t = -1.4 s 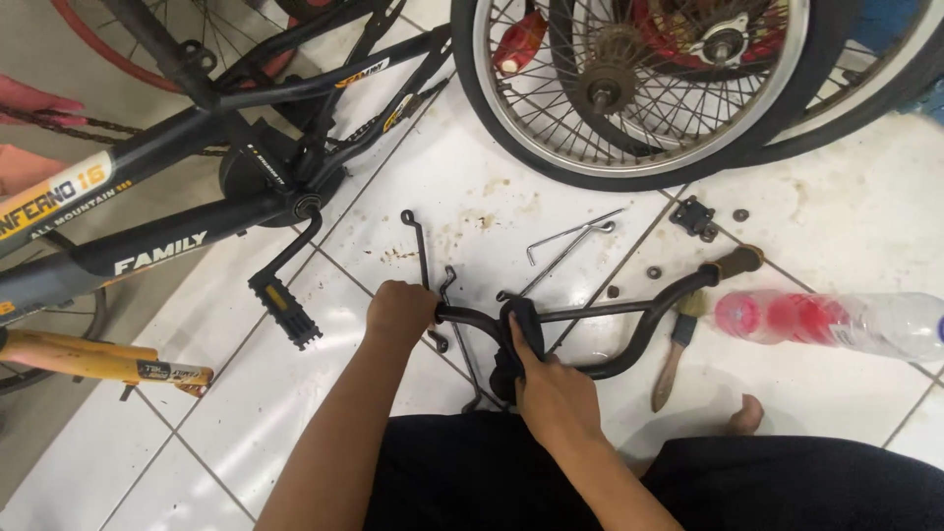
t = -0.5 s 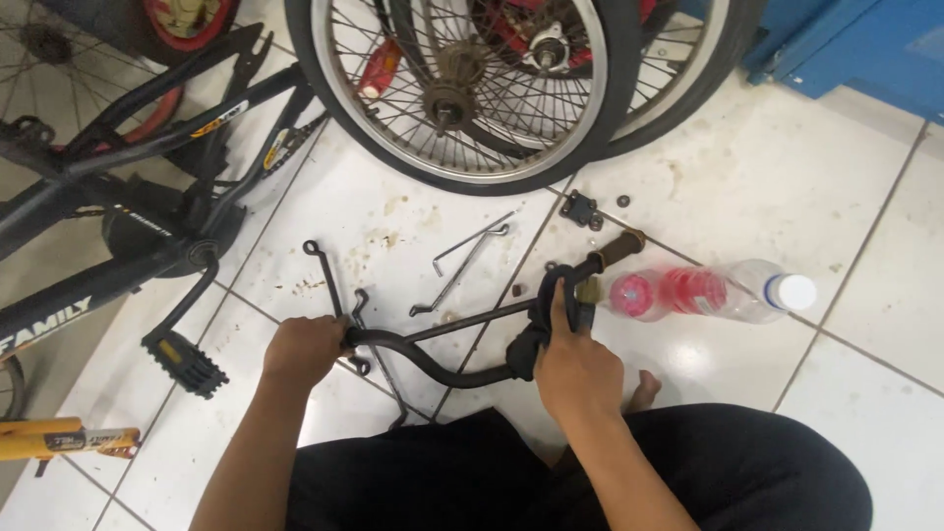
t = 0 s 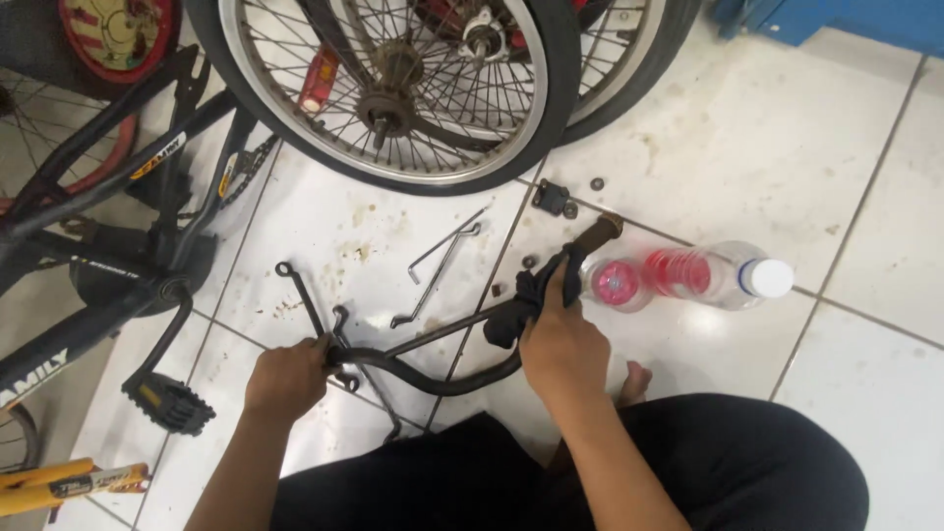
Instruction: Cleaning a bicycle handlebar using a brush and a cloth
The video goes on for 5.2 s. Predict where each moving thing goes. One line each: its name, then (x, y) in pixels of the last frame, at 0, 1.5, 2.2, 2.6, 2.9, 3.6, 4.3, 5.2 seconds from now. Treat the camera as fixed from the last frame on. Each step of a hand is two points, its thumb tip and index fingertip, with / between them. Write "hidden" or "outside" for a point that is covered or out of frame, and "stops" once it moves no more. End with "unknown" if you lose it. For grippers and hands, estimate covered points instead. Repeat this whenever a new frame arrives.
dark cloth: (534, 298) (516, 304) (523, 308) (511, 312) (509, 311) (461, 325) (441, 337) (461, 325)
right hand: (537, 319)/(564, 264) (526, 308)/(551, 298) (509, 347)/(522, 301) (494, 361)/(503, 302) (490, 361)/(503, 300) (463, 375)/(457, 328) (421, 405)/(430, 323) (439, 377)/(453, 304)

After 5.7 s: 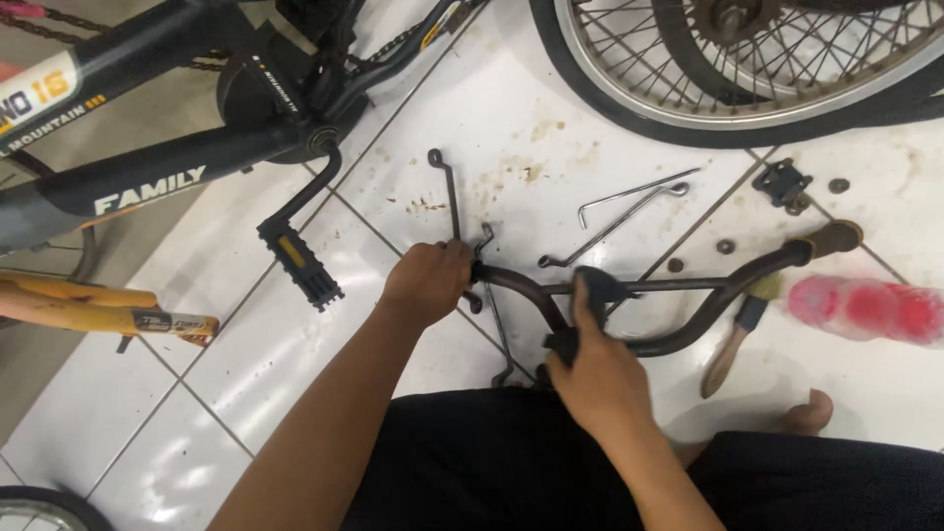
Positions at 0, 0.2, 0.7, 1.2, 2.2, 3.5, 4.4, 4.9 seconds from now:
black bicycle handlebar: (622, 314) (622, 316) (625, 316) (626, 316) (599, 317) (570, 315) (566, 312) (584, 315)
dark cloth: (593, 304) (550, 305) (523, 294) (498, 291) (668, 311) (733, 320) (714, 315) (683, 345)
left hand: (464, 277)/(463, 262) (449, 273)/(449, 280) (451, 274)/(453, 277) (453, 276)/(446, 278) (458, 278)/(453, 261) (428, 272)/(454, 242) (430, 272)/(455, 240) (450, 276)/(452, 250)
right hand: (549, 357)/(581, 272) (505, 355)/(532, 272) (496, 353)/(496, 267) (478, 352)/(484, 284) (638, 375)/(651, 292) (694, 343)/(766, 273) (696, 320)/(749, 280) (650, 371)/(694, 330)

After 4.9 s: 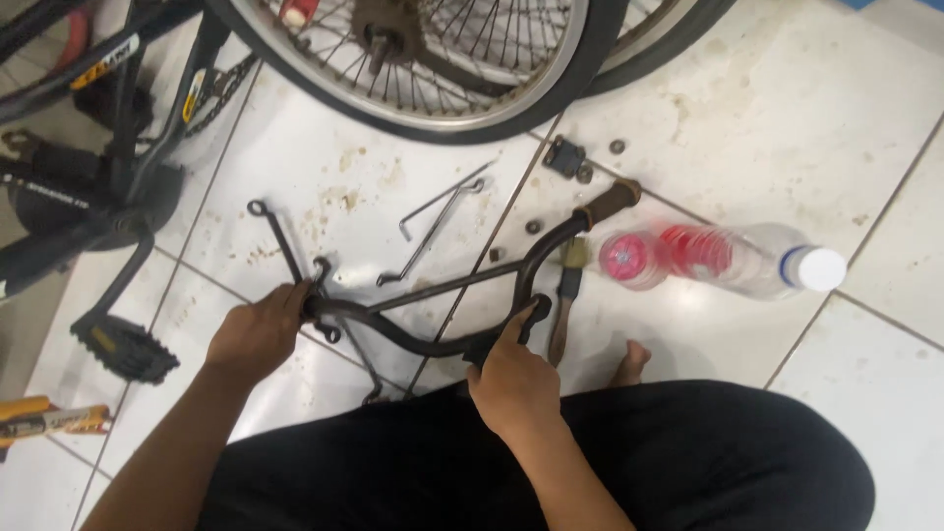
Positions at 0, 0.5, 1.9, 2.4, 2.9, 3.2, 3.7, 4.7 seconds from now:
black bicycle handlebar: (450, 314) (454, 309) (453, 315) (457, 313) (465, 305) stops
dark cloth: (509, 327) (511, 333) (489, 332) (452, 333) (384, 311) (387, 329) (414, 336) (375, 329)
left hand: (301, 312)/(300, 287) (292, 312)/(299, 291) (298, 314)/(298, 299) (302, 316)/(299, 296) (300, 311)/(301, 299) (302, 310)/(304, 295) (303, 308)/(302, 291) (303, 312)/(304, 309)
right hand: (476, 361)/(522, 309) (496, 333)/(536, 316) (476, 371)/(482, 342) (466, 371)/(468, 359) (379, 341)/(383, 324) (380, 363)/(380, 339) (422, 368)/(413, 353) (379, 356)/(380, 348)

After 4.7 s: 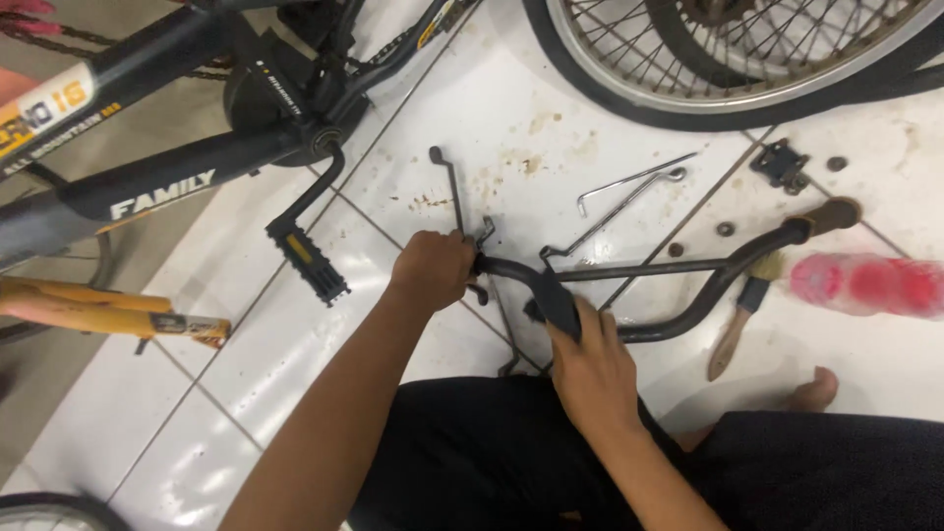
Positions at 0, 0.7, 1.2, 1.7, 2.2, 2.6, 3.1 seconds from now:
black bicycle handlebar: (627, 301) (617, 300) (600, 295) (602, 298) (603, 324) (599, 323) (592, 306)
dark cloth: (553, 302) (616, 328) (650, 327) (673, 313) (647, 334) (660, 328) (651, 322)
left hand: (457, 271)/(453, 268) (459, 270)/(449, 265) (456, 267)/(464, 240) (449, 270)/(461, 248) (460, 277)/(467, 252) (478, 286)/(470, 249) (465, 286)/(459, 238)
right hand: (556, 330)/(552, 323) (611, 364)/(607, 345) (650, 365)/(656, 355) (685, 361)/(679, 349) (660, 384)/(657, 365) (678, 372)/(662, 358) (659, 373)/(650, 349)

